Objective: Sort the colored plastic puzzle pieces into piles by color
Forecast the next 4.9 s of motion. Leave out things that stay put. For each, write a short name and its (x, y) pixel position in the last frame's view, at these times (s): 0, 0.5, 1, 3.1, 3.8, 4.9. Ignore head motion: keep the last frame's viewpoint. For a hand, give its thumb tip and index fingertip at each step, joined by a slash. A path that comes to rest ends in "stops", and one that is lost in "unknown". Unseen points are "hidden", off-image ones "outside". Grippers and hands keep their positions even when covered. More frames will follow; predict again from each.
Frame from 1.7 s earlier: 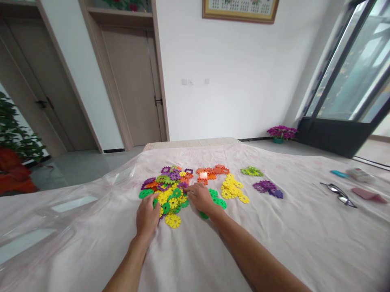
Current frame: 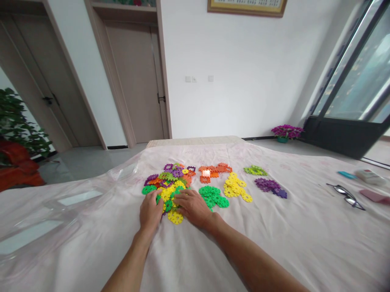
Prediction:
yellow gear disc: (177, 199) (178, 199) (194, 187) hidden hidden hidden
lime green square piece: hidden hidden (178, 209) (254, 169) (254, 169) hidden
right hand: (176, 212)/(171, 203) (180, 202)/(179, 202) (195, 187)/(193, 187) (245, 178)/(248, 170) (229, 178)/(228, 181) (184, 189)/(183, 186)

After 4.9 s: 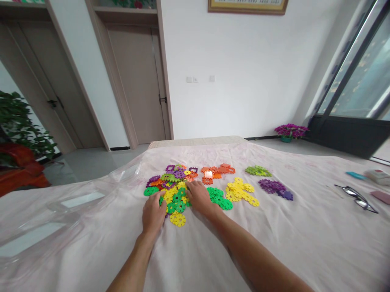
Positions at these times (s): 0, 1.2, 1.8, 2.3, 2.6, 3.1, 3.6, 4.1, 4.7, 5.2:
yellow gear disc: hidden (185, 196) (182, 193) (219, 177) (233, 184) hidden hidden hidden hidden hidden
lime green square tile: hidden hidden (183, 188) (183, 188) (183, 188) (183, 188) (184, 190) (190, 183) (241, 169) (241, 169)
right hand: (187, 191)/(185, 188) (186, 191)/(183, 194) (187, 194)/(184, 194) (224, 176)/(223, 181) (239, 179)/(237, 180) (209, 183)/(206, 183) (185, 195)/(187, 187) (198, 184)/(194, 179) (231, 172)/(232, 168) (195, 192)/(191, 189)

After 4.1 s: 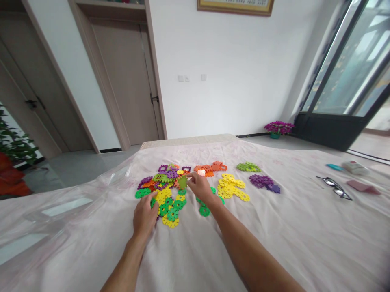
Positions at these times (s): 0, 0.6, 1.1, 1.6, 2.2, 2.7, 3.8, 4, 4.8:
lime green square tile: (182, 182) (231, 166) stops
bunch of green gear discs: (175, 209) (175, 209) (175, 209) (175, 209) (172, 209) (182, 198) hidden hidden hidden
right hand: (190, 183)/(187, 177) (223, 169)/(223, 166) (187, 191)/(183, 188) (178, 214)/(176, 200) (175, 217)/(171, 208) (182, 201)/(180, 197) (189, 198)/(185, 198) (189, 198)/(184, 197) (189, 196)/(184, 193)

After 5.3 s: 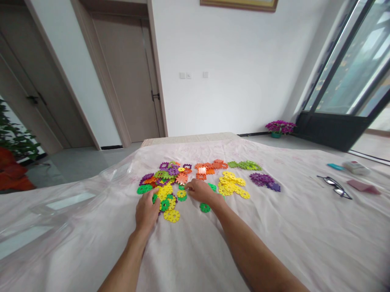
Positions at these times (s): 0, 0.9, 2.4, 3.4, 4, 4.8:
green gear disc: (182, 197) (182, 200) (183, 203) (183, 200) (181, 197) (192, 182)
right hand: (191, 191)/(186, 190) (189, 193)/(185, 192) (181, 190)/(186, 193) (186, 201)/(186, 198) (187, 199)/(185, 199) (199, 184)/(190, 180)

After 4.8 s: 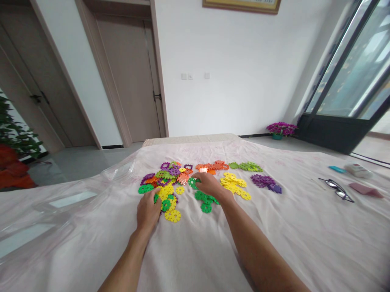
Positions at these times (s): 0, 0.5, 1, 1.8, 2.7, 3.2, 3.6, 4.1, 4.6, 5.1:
small yellow gear disc: (180, 190) (180, 190) (179, 191) (177, 200) hidden hidden hidden hidden hidden hidden
bunch of yellow gear discs: (175, 216) (175, 216) (175, 216) (175, 216) (173, 212) (174, 210) (181, 199) (210, 186) (214, 189) (217, 193)
right hand: (200, 185)/(191, 180) (205, 180)/(199, 180) (178, 199)/(177, 192) (177, 198)/(174, 199) (172, 225)/(173, 203) (172, 218)/(175, 209) (180, 205)/(178, 199) (211, 188)/(207, 185) (192, 195)/(188, 192) (178, 196)/(174, 191)

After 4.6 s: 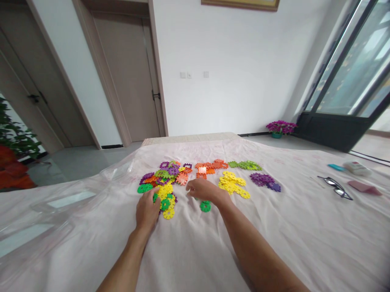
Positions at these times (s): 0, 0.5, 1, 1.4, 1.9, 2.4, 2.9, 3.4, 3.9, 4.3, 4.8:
yellow gear disc: hidden (169, 189) (175, 189) (177, 190) (202, 174) (223, 175) hidden hidden hidden hidden hidden
green gear disc: hidden hidden hidden (181, 203) (181, 203) (181, 203) (181, 200) (195, 187) hidden hidden hidden
left hand: (157, 197)/(158, 189) (160, 199)/(164, 191) (167, 201)/(174, 194) (167, 201)/(174, 195) (168, 201)/(174, 196) (166, 200)/(172, 196) (157, 197)/(162, 193) (157, 197)/(163, 194) (160, 198)/(166, 196) stops
right hand: (191, 195)/(188, 191) (178, 196)/(173, 190) (179, 195)/(177, 185) (179, 194)/(179, 188) (204, 171)/(202, 169) (198, 188)/(195, 184) (182, 207)/(180, 198) (197, 184)/(197, 187) (185, 198)/(184, 196) (174, 205)/(170, 199) (170, 209)/(169, 201)

